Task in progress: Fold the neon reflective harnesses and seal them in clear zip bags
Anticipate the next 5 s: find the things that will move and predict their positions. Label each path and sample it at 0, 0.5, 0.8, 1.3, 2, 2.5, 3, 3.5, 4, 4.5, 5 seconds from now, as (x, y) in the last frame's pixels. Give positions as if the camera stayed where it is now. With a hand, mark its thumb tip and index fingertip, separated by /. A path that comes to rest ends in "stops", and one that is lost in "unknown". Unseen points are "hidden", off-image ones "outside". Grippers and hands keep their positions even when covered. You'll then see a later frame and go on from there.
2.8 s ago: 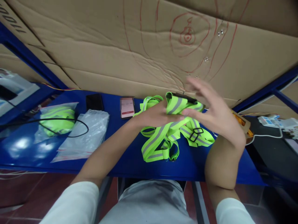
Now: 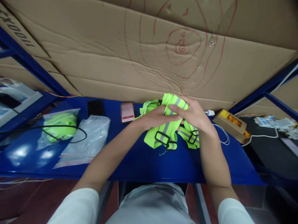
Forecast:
neon reflective harness: (168, 121) (191, 108) (208, 99) (191, 104) (183, 120) (176, 130) (173, 129) (165, 127) (168, 120) (172, 116) (170, 115)
left hand: (186, 118)/(182, 124) (180, 116)/(180, 107) (177, 115)/(177, 112) (181, 118)/(180, 112) (174, 112)/(175, 107) (186, 132)/(188, 130) (185, 140)/(185, 134) (182, 131)/(181, 130) (180, 130)/(182, 121) (179, 131)/(180, 121) unknown
right hand: (171, 106)/(171, 106) (198, 98)/(197, 91) (220, 86)/(217, 83) (214, 81)/(202, 84) (186, 110)/(183, 102) (177, 107)/(175, 100) (180, 105)/(181, 97) (169, 118)/(167, 96) (170, 104)/(170, 101) (174, 101)/(175, 97) (177, 96)/(177, 94)

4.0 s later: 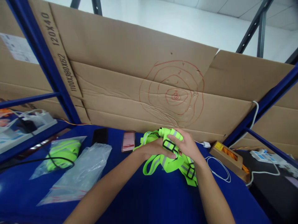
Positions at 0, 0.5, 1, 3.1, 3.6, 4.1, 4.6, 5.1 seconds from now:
neon reflective harness: (167, 149) (170, 147) (169, 145) (161, 150) (175, 166) (173, 169) (169, 176) (182, 159)
clear zip bag: (81, 173) (81, 173) (81, 173) (81, 173) (86, 170) (90, 166) (129, 166) (151, 170)
right hand: (168, 136)/(168, 133) (171, 134)/(172, 131) (173, 129)/(174, 128) (156, 154)/(156, 139) (173, 164)/(178, 151) (170, 167)/(175, 155) (167, 175)/(172, 160) (181, 157)/(189, 149)

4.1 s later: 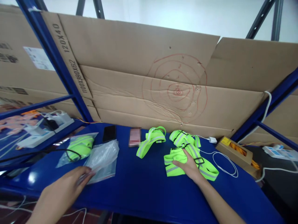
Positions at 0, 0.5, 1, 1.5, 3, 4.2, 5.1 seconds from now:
neon reflective harness: (177, 162) (172, 168) (186, 153) (184, 155) (168, 161) (168, 167) (170, 180)
clear zip bag: (101, 157) (134, 157) (155, 161) (152, 168) (148, 170) (148, 174) (154, 187)
left hand: (91, 172)/(91, 177) (144, 171)/(143, 160) (166, 185)/(173, 152) (167, 188)/(172, 154) (168, 172)/(167, 141) (169, 171)/(170, 150) (171, 175)/(173, 158)
right hand: (173, 160)/(179, 149) (171, 167)/(176, 153) (184, 151)/(193, 144) (182, 151)/(192, 146) (166, 166)/(167, 155) (168, 162)/(166, 160) (167, 164)/(164, 166)

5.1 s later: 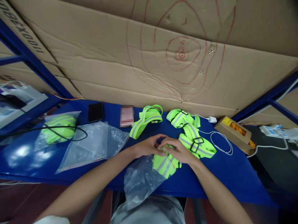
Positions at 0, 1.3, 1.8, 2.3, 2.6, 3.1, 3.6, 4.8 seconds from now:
neon reflective harness: (166, 162) (160, 156) (162, 145) (159, 152) (161, 151) (162, 156) (158, 158) (150, 152)
clear zip bag: (147, 174) (151, 159) (158, 146) (156, 152) (157, 152) (160, 156) (157, 158) (149, 152)
left hand: (167, 157)/(169, 138) (165, 149)/(168, 138) (164, 149)/(165, 147) (161, 151)/(158, 150) (161, 146)/(161, 149) (163, 151)/(162, 152) (162, 152)/(158, 153) (157, 134)/(160, 137)
right hand: (163, 146)/(159, 148) (162, 145)/(160, 141) (168, 136)/(165, 135) (163, 141)/(158, 145) (167, 135)/(164, 138) (161, 142)/(160, 149) (160, 146)/(159, 154) (166, 140)/(163, 140)

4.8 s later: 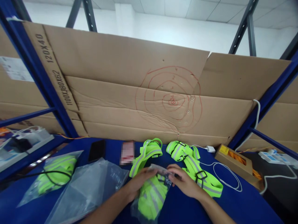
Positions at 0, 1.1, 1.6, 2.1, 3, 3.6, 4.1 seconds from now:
neon reflective harness: (153, 195) (155, 184) (148, 223) (150, 216) (152, 202) (154, 207) (157, 214)
clear zip bag: (152, 194) (155, 184) (153, 220) (154, 213) (152, 201) (153, 206) (156, 213)
left hand: (159, 171)/(162, 174) (154, 161)/(157, 162) (167, 193)/(165, 204) (166, 183)/(165, 193) (157, 166)/(157, 171) (161, 173)/(160, 177) (166, 187)/(164, 188)
right hand: (169, 177)/(166, 178) (175, 168)/(174, 172) (166, 188)/(168, 191) (165, 181)/(166, 186) (167, 178)/(171, 184) (165, 180)/(166, 182) (164, 186)/(166, 190)

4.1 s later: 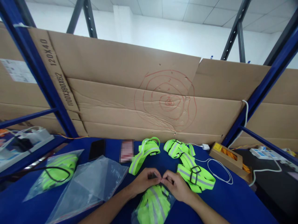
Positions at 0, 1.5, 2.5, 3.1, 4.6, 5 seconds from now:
neon reflective harness: (154, 204) (159, 180) (97, 148) stops
clear zip bag: (154, 203) (159, 179) (97, 148) stops
neon reflective harness: (145, 152) (145, 152) (145, 152) (151, 158) (154, 198) (153, 204)
left hand: (163, 180)/(161, 182) (160, 173)/(155, 157) (101, 138)/(95, 135) (159, 156)/(158, 147) (159, 162)/(161, 162) (158, 160)/(162, 164)
right hand: (161, 180)/(163, 184) (173, 161)/(171, 166) (164, 174)/(161, 177) (164, 177)/(161, 167) unknown

